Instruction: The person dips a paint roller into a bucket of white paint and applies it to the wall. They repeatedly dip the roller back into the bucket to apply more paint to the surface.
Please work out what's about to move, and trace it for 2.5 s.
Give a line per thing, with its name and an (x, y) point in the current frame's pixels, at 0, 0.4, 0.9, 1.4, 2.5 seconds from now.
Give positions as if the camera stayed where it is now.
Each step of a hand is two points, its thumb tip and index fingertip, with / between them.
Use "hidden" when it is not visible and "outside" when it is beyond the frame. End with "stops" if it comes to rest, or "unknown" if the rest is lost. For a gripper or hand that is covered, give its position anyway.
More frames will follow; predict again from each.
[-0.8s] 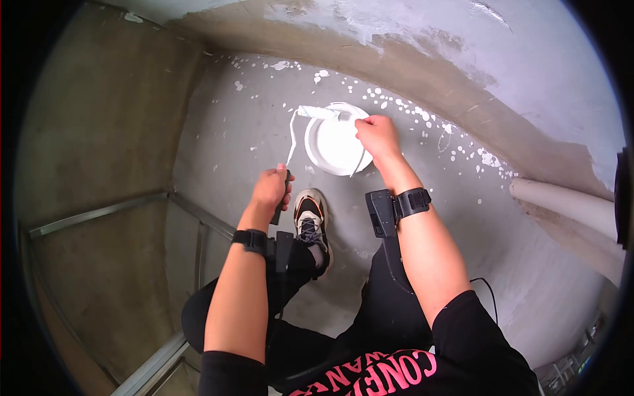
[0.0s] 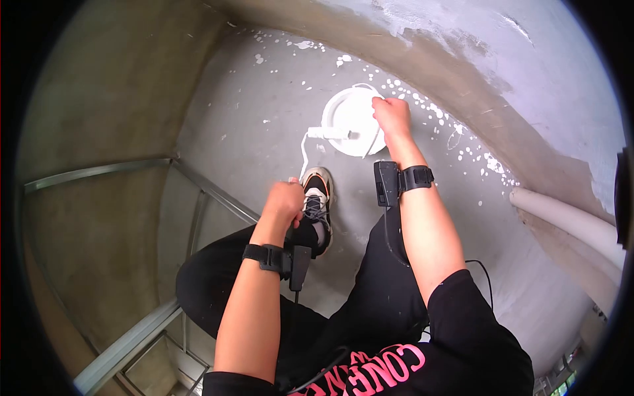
small paint roller with black handle: (304, 158) (296, 162) (312, 120) (322, 146) (323, 174)
left hand: (295, 177)/(302, 199) (294, 187)/(305, 207) (310, 160)/(297, 158) (324, 195)/(310, 194) (334, 222)/(320, 222)

